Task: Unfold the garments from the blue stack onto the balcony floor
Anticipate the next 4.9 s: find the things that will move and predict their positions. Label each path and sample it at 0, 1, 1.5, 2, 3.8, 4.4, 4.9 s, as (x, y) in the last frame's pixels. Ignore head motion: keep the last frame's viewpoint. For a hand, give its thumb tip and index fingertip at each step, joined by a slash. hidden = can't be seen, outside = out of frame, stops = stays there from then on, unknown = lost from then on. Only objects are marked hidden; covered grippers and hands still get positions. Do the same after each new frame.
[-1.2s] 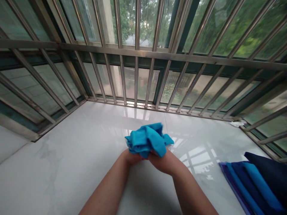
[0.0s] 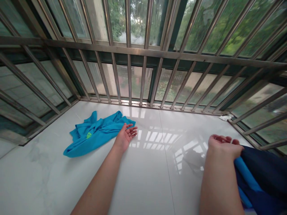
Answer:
dark navy printed shirt: (265, 170) (180, 111) (132, 129) (146, 131) (133, 143) (138, 158) (145, 144)
left hand: (126, 123)/(132, 125) (127, 123)/(135, 125) (135, 131)/(134, 124) (118, 124)/(125, 122) unknown
right hand: (239, 145)/(229, 133) (189, 111)/(187, 123) (139, 134)/(143, 125) (167, 115)/(162, 117) (149, 147)/(157, 157) (146, 146)/(148, 150) (149, 130)/(156, 122)

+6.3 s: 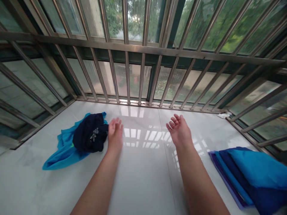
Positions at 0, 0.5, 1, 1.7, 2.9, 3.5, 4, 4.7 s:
bright blue shirt with white print: (258, 169) (258, 169) (235, 150) (200, 121) (139, 140) (136, 141) (140, 138) (143, 139)
left hand: (117, 123)/(118, 120) (140, 130)/(141, 133) (140, 131)/(142, 133) (140, 131)/(143, 132) (132, 134)/(138, 130) (119, 125)/(123, 127) (131, 130)/(132, 129) (128, 129)/(136, 130)

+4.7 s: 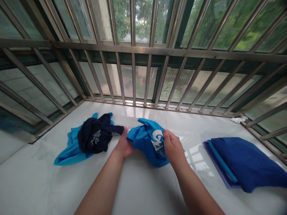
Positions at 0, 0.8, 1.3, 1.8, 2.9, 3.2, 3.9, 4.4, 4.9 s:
bright blue shirt with white print: (149, 141) (144, 147) (147, 144) (146, 148) (143, 145) (139, 157) (141, 142) (113, 129) (111, 130)
left hand: (133, 130)/(142, 132) (123, 130)/(129, 132) (122, 124)/(131, 125) (125, 125)/(133, 126) (131, 129)/(138, 128) (130, 127)/(136, 129) (151, 170)/(158, 162) (127, 123)/(135, 123) (130, 125)/(129, 121)
right hand: (163, 129)/(160, 139) (151, 143)/(152, 141) (175, 128)/(180, 122) (160, 138)/(156, 138) (149, 149)/(160, 125) (150, 145)/(147, 144) (147, 150)/(143, 137) (217, 132)/(202, 132) (235, 142)/(217, 134)

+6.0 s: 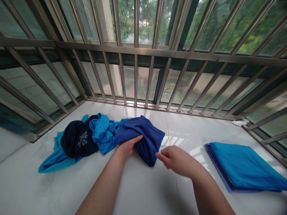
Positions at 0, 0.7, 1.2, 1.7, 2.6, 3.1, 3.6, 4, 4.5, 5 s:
dark royal blue garment: (143, 136) (158, 159) (142, 154) (144, 168) (146, 155) (147, 147) (157, 164) (153, 167) (154, 168) (155, 169)
left hand: (143, 135)/(142, 131) (144, 148)/(155, 146) (136, 128)/(140, 131) (134, 127)/(138, 127) (133, 125)/(138, 123) unknown
right hand: (155, 153)/(166, 166) (165, 134)/(164, 135) (155, 151)/(155, 148) (157, 194)/(151, 189) unknown

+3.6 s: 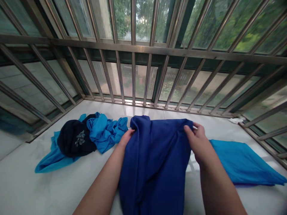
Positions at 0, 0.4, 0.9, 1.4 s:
dark royal blue garment: (155, 161) (151, 164) (152, 166) (152, 167)
left hand: (135, 127)/(138, 126) (149, 141)/(143, 134) (149, 138)/(148, 141) (137, 130)/(132, 136)
right hand: (185, 123)/(189, 120) (155, 157)/(152, 143) (152, 144)/(151, 146) (163, 133)/(162, 137)

